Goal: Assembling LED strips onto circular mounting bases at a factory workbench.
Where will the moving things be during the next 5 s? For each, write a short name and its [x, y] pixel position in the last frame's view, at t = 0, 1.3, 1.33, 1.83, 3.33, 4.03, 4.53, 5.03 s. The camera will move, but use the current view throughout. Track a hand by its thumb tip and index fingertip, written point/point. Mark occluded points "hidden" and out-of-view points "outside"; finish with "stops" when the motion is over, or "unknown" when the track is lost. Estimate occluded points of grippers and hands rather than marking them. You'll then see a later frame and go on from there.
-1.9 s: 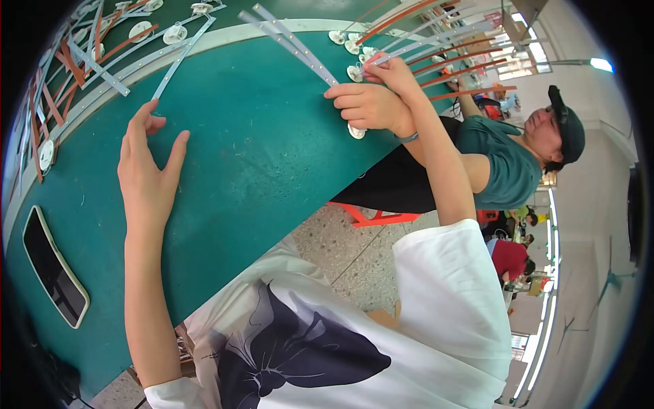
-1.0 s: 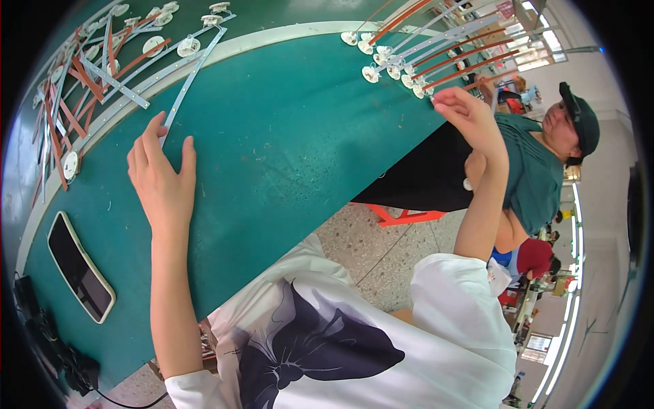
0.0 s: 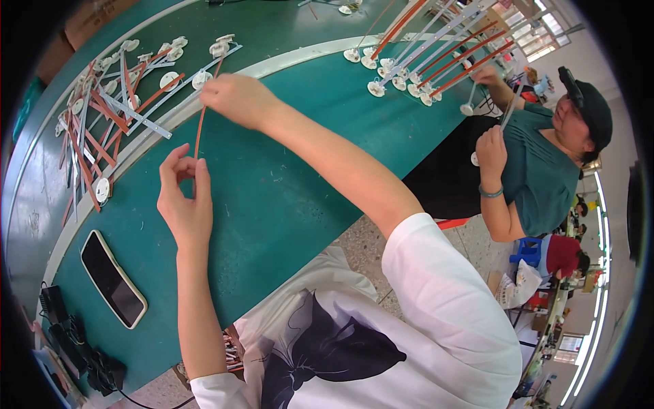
LED strip with round white base: [202, 112] [201, 121] [204, 122] [203, 139] [187, 169] [186, 165] [211, 163] [202, 144]
left hand: [202, 165]/[187, 148] [236, 175]/[222, 164] [236, 176]/[223, 165] [225, 180]/[209, 165] [231, 175]/[212, 178] [234, 169]/[210, 166] [233, 170]/[210, 156] [230, 168]/[212, 159]
right hand: [216, 102]/[215, 100] [252, 91]/[234, 102] [256, 89]/[238, 101] [233, 129]/[230, 123] [229, 152]/[229, 142] [224, 154]/[228, 148] [235, 144]/[235, 137] [234, 139]/[235, 130]

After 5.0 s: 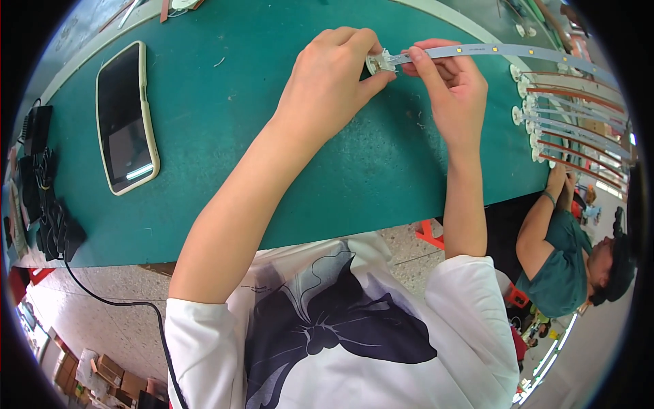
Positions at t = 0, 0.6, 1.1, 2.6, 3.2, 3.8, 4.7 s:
LED strip with round white base: [488, 49] [381, 2] [481, 32] [560, 97] [566, 101] [559, 93] [559, 93]
LED strip with round white base: hidden hidden hidden hidden outside outside [511, 51]
left hand: [383, 74]/[374, 51] [374, 78]/[372, 57] [376, 74]/[362, 55] [384, 75]/[366, 38] [376, 72]/[364, 37] [379, 72]/[369, 38] [382, 63]/[379, 45]
right hand: [414, 53]/[415, 45] [371, 16]/[385, 16] [406, 48]/[408, 41] [487, 64]/[487, 61] [513, 91]/[514, 91] outside [455, 38]/[430, 33]

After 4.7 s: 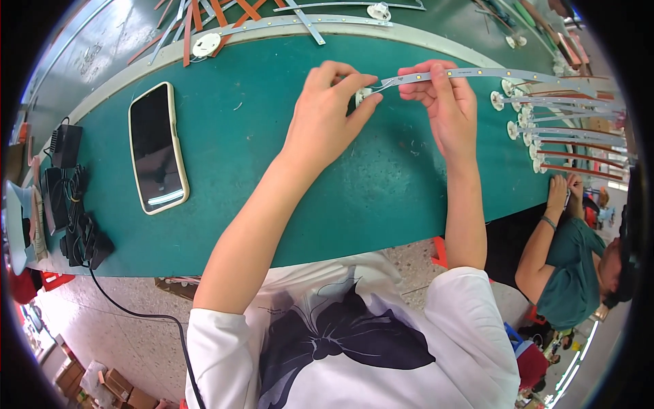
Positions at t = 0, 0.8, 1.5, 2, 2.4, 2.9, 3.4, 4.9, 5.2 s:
LED strip with round white base: [470, 73] [448, 74] [420, 69] [422, 74] [426, 79] [431, 73] [428, 80] [389, 39] [423, 44]
left hand: [374, 100]/[371, 83] [378, 122]/[364, 96] [379, 116]/[370, 81] [378, 109]/[372, 81] [378, 109]/[367, 80] [380, 112]/[367, 77] [382, 110]/[368, 78] [379, 101]/[372, 65] [379, 106]/[384, 70]
right hand: [434, 67]/[413, 66] [398, 86]/[395, 76] [398, 90]/[395, 79] [397, 95]/[394, 82] [393, 96]/[391, 88] [390, 98]/[391, 85] [392, 98]/[392, 88] [440, 72]/[403, 55] [400, 80]/[389, 64]

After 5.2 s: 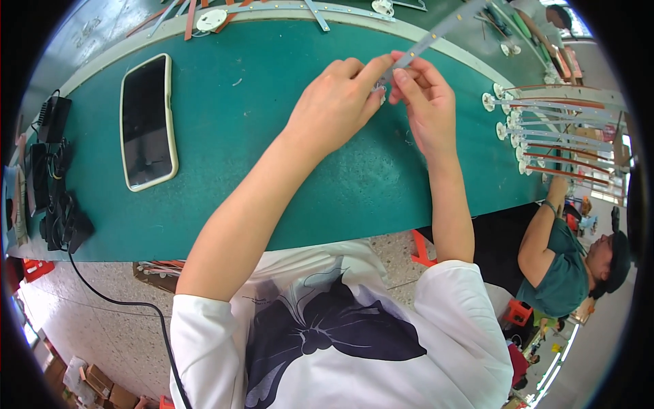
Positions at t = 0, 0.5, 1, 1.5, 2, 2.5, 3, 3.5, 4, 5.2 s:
LED strip with round white base: [429, 39] [509, 34] [470, 188] stops
LED strip with round white base: [312, 7] [312, 7] [312, 7] [358, 9] [454, 61] [487, 82] [453, 66] [454, 70] [441, 70] [441, 75]
left hand: [378, 95]/[386, 61] [380, 99]/[386, 59] [379, 99]/[387, 59] [380, 98]/[387, 58] [387, 109]/[387, 71] [375, 107]/[365, 82] [360, 103]/[357, 80] [376, 111]/[373, 76] [373, 112]/[369, 85] [371, 105]/[371, 83]
right hand: [401, 72]/[391, 57] [466, 53]/[462, 55] [476, 78]/[474, 79] [417, 23]/[415, 20] [436, 77]/[430, 73] [414, 82]/[407, 70] [407, 72]/[396, 61] [408, 72]/[403, 60] [410, 74]/[405, 65] [423, 80]/[421, 72]

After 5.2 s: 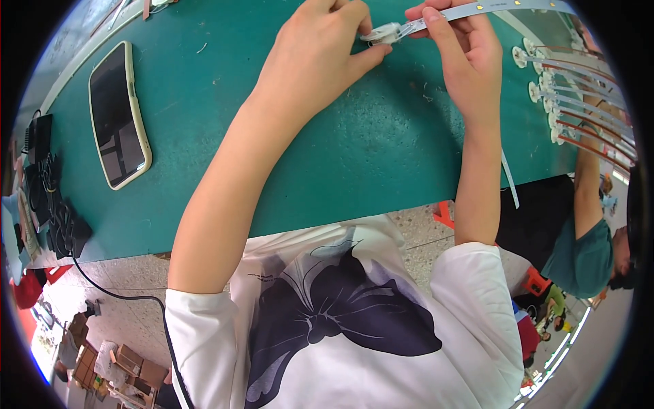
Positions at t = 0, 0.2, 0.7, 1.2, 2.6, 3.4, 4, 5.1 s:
LED strip with round white base: [473, 9] [477, 10] [458, 10] [484, 2] outside outside outside [601, 114]
left hand: [379, 52]/[376, 24] [383, 38]/[371, 15] [384, 51]/[378, 21] [383, 49]/[370, 28] [384, 47]/[372, 27] [385, 47]/[370, 28] [393, 38]/[371, 13] [381, 45]/outside
right hand: [446, 20]/[442, 10] [435, 11]/[434, 5] [441, 29]/[439, 17] [413, 16]/[413, 10] [401, 21]/[406, 15] [405, 24]/[407, 18] [402, 23]/[404, 16] [523, 114]/[529, 112]

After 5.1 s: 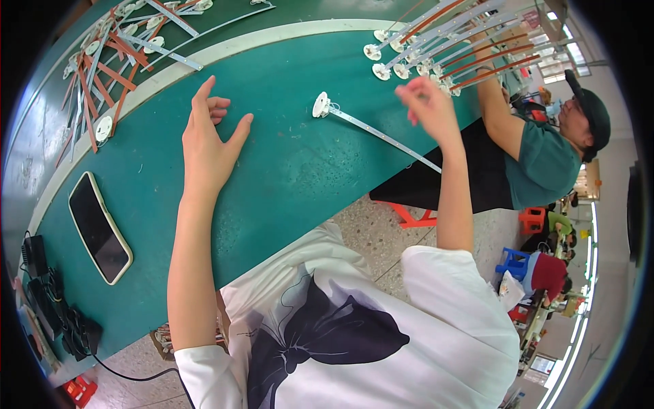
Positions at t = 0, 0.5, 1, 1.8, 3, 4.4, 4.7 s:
LED strip with round white base: [383, 136] [437, 84] [443, 55] [456, 82] [452, 73] hidden hidden
LED strip with round white base: [432, 36] [432, 36] [432, 36] [319, 96] [313, 104] [301, 102] [301, 102]
LED strip with round white base: [213, 30] [213, 30] [213, 30] [213, 30] [213, 30] outside [276, 55]
left hand: [248, 118]/[213, 78] [245, 116]/[216, 78] [240, 116]/[214, 82] [243, 124]/[242, 112] [243, 124]/[240, 119] [249, 108]/[231, 82] [258, 124]/[241, 99]
right hand: [392, 95]/[400, 89] [417, 95]/[415, 85] [405, 84]/[415, 82] [402, 90]/[401, 85] [401, 95]/[401, 91] outside [276, 50]/[268, 47]

